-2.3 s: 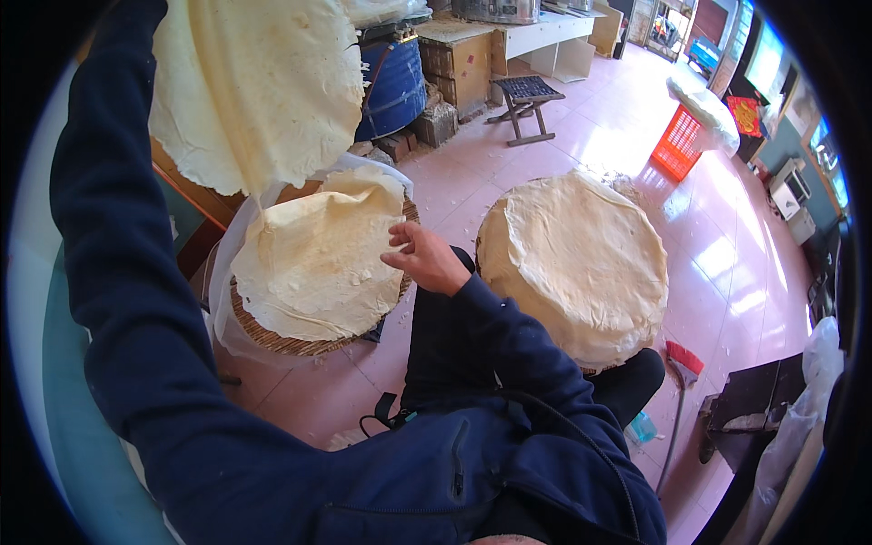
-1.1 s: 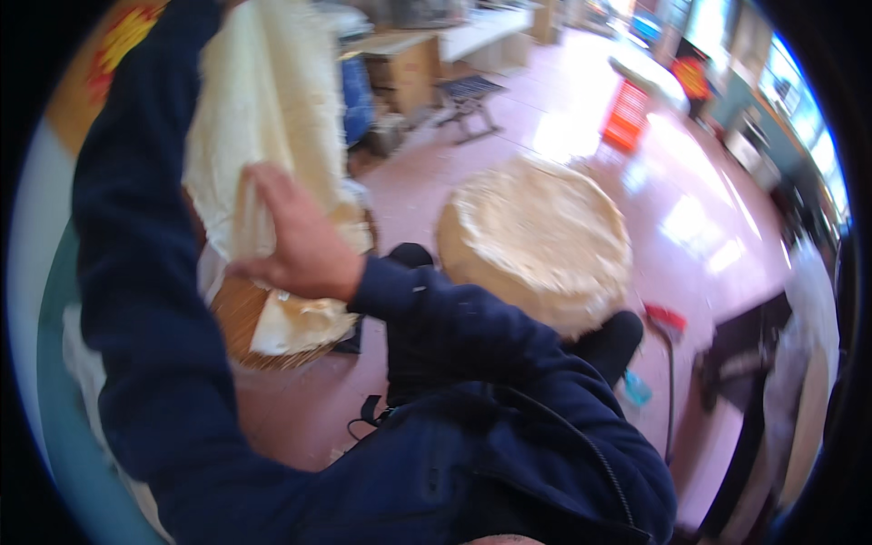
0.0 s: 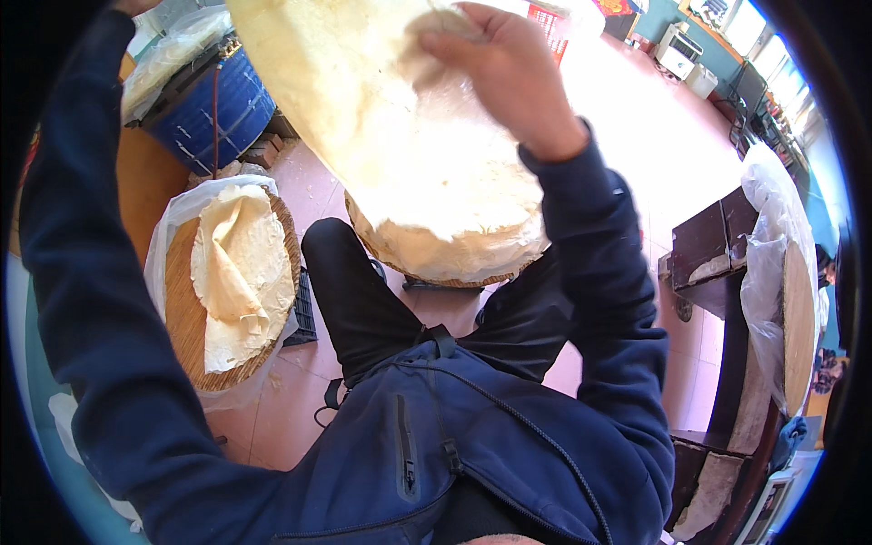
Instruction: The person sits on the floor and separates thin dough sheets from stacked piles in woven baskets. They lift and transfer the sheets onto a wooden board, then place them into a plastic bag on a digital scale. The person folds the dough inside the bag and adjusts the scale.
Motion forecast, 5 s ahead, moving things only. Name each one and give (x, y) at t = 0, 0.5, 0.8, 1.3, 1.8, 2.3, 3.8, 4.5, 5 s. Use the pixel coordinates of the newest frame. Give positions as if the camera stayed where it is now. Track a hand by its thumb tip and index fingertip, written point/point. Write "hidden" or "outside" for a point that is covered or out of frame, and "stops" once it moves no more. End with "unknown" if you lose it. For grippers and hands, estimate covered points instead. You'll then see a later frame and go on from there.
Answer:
thin round dough sheet: (395, 102) (454, 177) (456, 191) (455, 189) (458, 195) (527, 162) stops
thin creased dough sheet: (243, 275) (243, 275) (243, 275) (243, 275) (243, 275) (243, 275) (455, 127) (444, 205) (459, 199)
left hand: outside (361, 34)/(350, 49) (369, 151)/(358, 161) (369, 159)/(362, 163) (342, 180)/(330, 179) (207, 279)/(199, 289) outside (447, 91)/(447, 97) (421, 154)/(435, 141)
right hand: (426, 32)/(417, 41) (518, 93)/(518, 93) (521, 129)/(523, 130) (519, 107)/(523, 109) (524, 119)/(525, 117) (488, 122)/(490, 115) (545, 85)/(547, 78) (439, 141)/(442, 139) (394, 186)/(397, 186)

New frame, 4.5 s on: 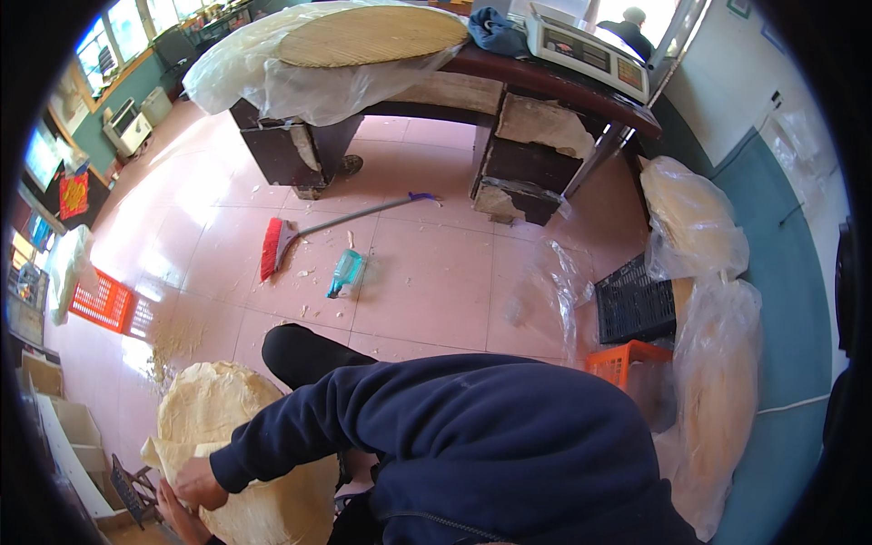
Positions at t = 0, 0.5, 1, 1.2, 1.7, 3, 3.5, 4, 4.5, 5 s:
thin creased dough sheet: (259, 497) (252, 473) (262, 490) (269, 496) (251, 489) (201, 474) (228, 481) (227, 512) (233, 496) (236, 491)
left hand: (158, 483)/(163, 476) (220, 501)/(204, 491) (218, 496)/(201, 501) (205, 489)/(212, 485) (194, 491)/(202, 488) unknown
right hand: (205, 501)/(202, 497) (255, 532)/(254, 528) (219, 475)/(203, 453) (228, 501)/(208, 476) (196, 455)/(198, 454) (183, 388)/(185, 385) (173, 376)/(186, 386) (169, 447)/(172, 444) (219, 436)/(211, 429) (200, 449)/(184, 430)

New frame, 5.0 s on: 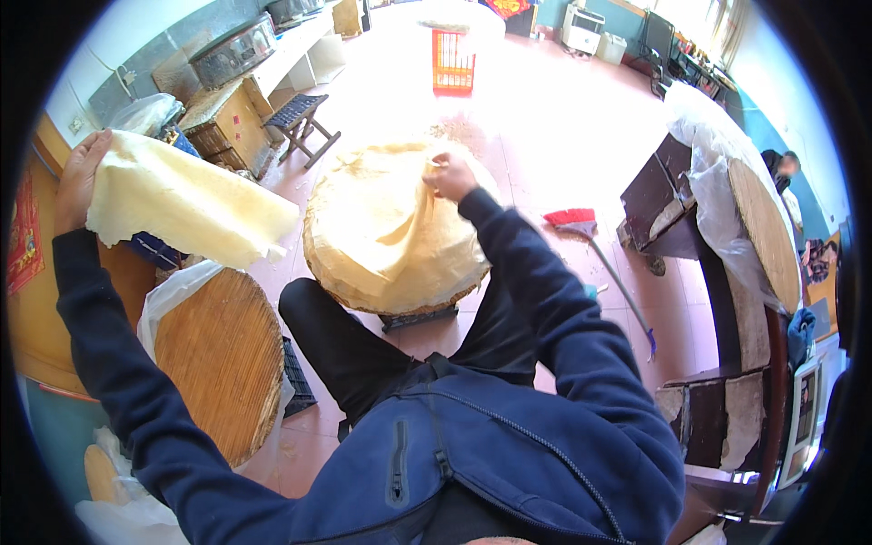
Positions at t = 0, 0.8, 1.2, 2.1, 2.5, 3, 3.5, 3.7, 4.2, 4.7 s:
thin creased dough sheet: (386, 218) (403, 215) (437, 200) hidden hidden hidden hidden hidden hidden hidden
torn thin dough sheet: (188, 198) (237, 150) (308, 98) (418, 216) (418, 208) (423, 192) stops
round woven straw board: (766, 234) (766, 234) (766, 234) (766, 234) (766, 234) (766, 234) (767, 236) (776, 233) (797, 211) (676, 52)
large clear plastic bag: (715, 177) (715, 177) (715, 177) (715, 177) (715, 177) (715, 177) (715, 177) (715, 177) (715, 177) (736, 219)
left hand: (106, 133)/(116, 138) (198, 58)/(196, 63) outside (338, 211)/(339, 177) (334, 234)/(337, 207) (274, 335)/(275, 333) (479, 219)/(472, 216) (552, 222)/(539, 219) (736, 188)/(726, 193) (570, 111)/(565, 116)
right hand: (422, 180)/(430, 163) (468, 210)/(482, 183) (343, 195)/(373, 133) (443, 181)/(444, 168) (468, 199)/(470, 200) (564, 460)/(565, 469) (729, 302)/(717, 303) (737, 289)/(731, 290) (766, 275)/(762, 279) (769, 319)/(764, 321)

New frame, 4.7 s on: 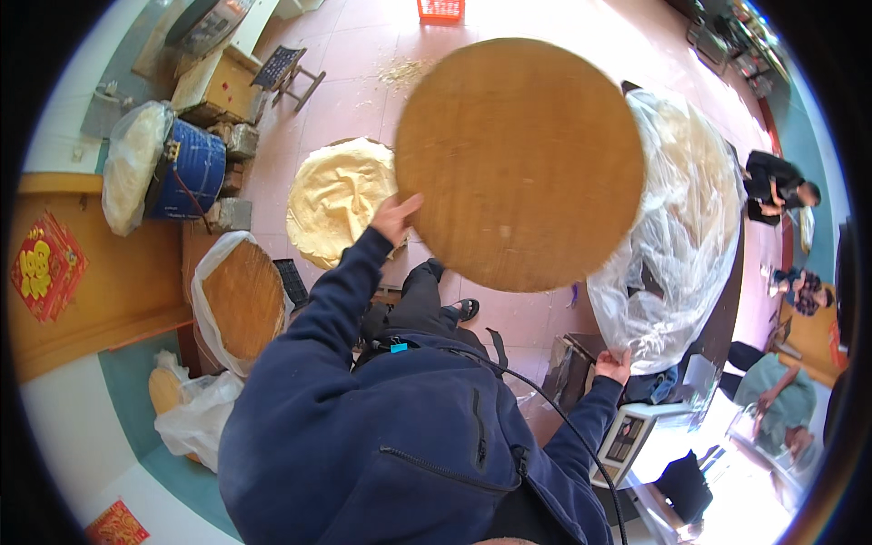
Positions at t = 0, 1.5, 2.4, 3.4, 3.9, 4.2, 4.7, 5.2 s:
large clear plastic bag: (674, 232) (627, 205) (702, 151) (700, 192) (706, 197) (715, 215) (710, 243) (703, 236)
stack of round dough sheets: (688, 191) (688, 191) (688, 191) (688, 191) (688, 191) (688, 191) (648, 237) (644, 245)
left hand: (416, 199)/(424, 187) (619, 113)/(615, 116) (726, 0)/outside (668, 210)/(686, 201) (672, 197)/(674, 196) (680, 218)/(684, 218) (678, 225)/(681, 212) (667, 228)/(666, 211)
right hand: (630, 349)/(623, 347) (636, 380)/(653, 384) (770, 303)/(768, 294) (654, 294)/(651, 295) (651, 297)/(646, 298) (672, 283)/(670, 286) (674, 269)/(669, 270) (670, 268)/(666, 264)

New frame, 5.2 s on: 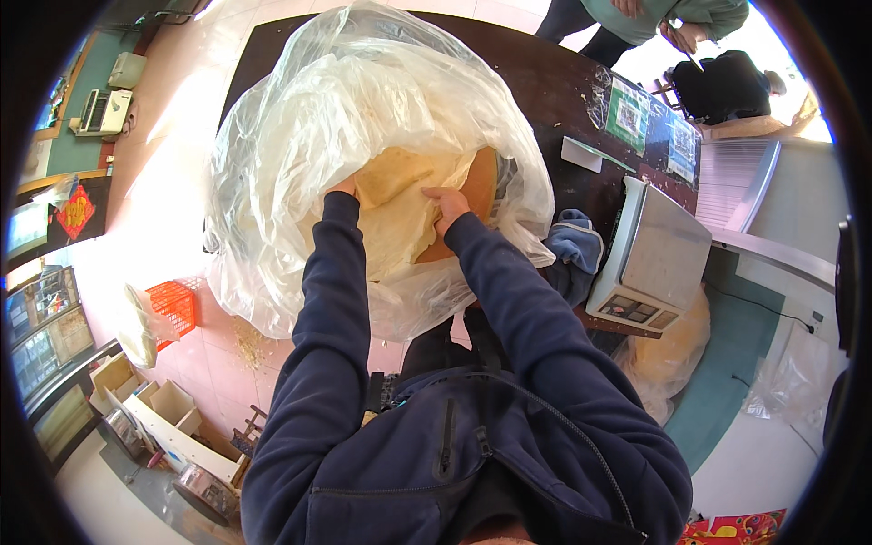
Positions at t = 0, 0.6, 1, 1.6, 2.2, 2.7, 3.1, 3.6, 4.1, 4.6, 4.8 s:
large clear plastic bag: (375, 123) (360, 108) (351, 141) (273, 159) (294, 160) (358, 215) stops
stack of round dough sheets: (395, 204) (362, 192) (363, 199) (311, 218) (396, 176) (308, 138) (377, 201) (377, 205) (382, 202) stops
left hand: (370, 173)/(351, 159) (272, 155)/(254, 141) (263, 192)/(241, 177) (340, 80)/(322, 84) (347, 155)/(336, 146) (313, 157)/(340, 135) (289, 236)/(302, 218) (328, 243)/(308, 241) (321, 206)/(309, 208) stops
right hand: (422, 188)/(418, 186) (426, 183)/(427, 174) (425, 155)/(428, 133) (338, 153)/(346, 144) outside (314, 125)/(288, 104) (362, 286)/(362, 275) (405, 300)/(406, 289) (411, 293)/(412, 281) (414, 283)/(415, 271) (411, 277)/(413, 265)

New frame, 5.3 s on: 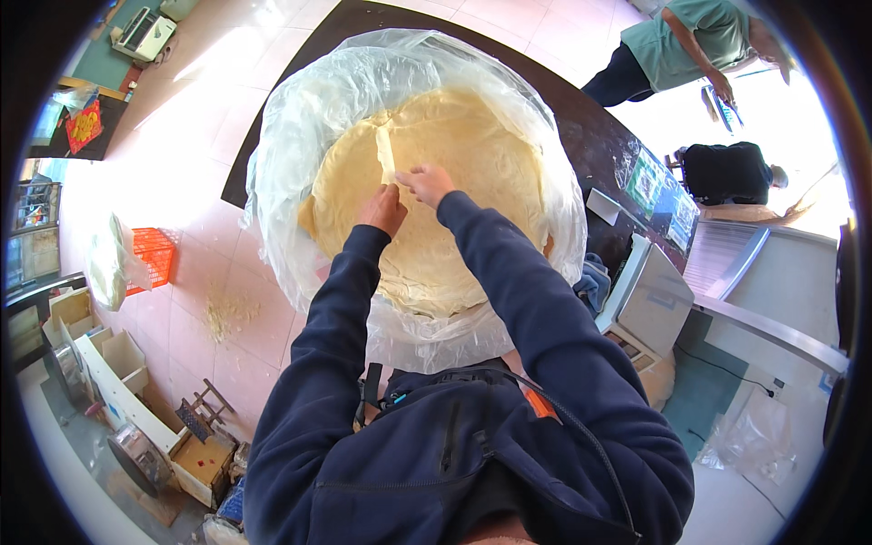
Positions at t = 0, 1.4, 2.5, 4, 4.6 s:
pale round dough sheet: (436, 157) (509, 262) (747, 292) (446, 195) (448, 210)
left hand: (398, 201)/(394, 198) (525, 310)/(541, 298) (461, 209)/(446, 159) (358, 248)/(362, 240) (376, 208)/(364, 199)
right hand: (398, 175)/(407, 176) (571, 244)/(554, 230) unknown

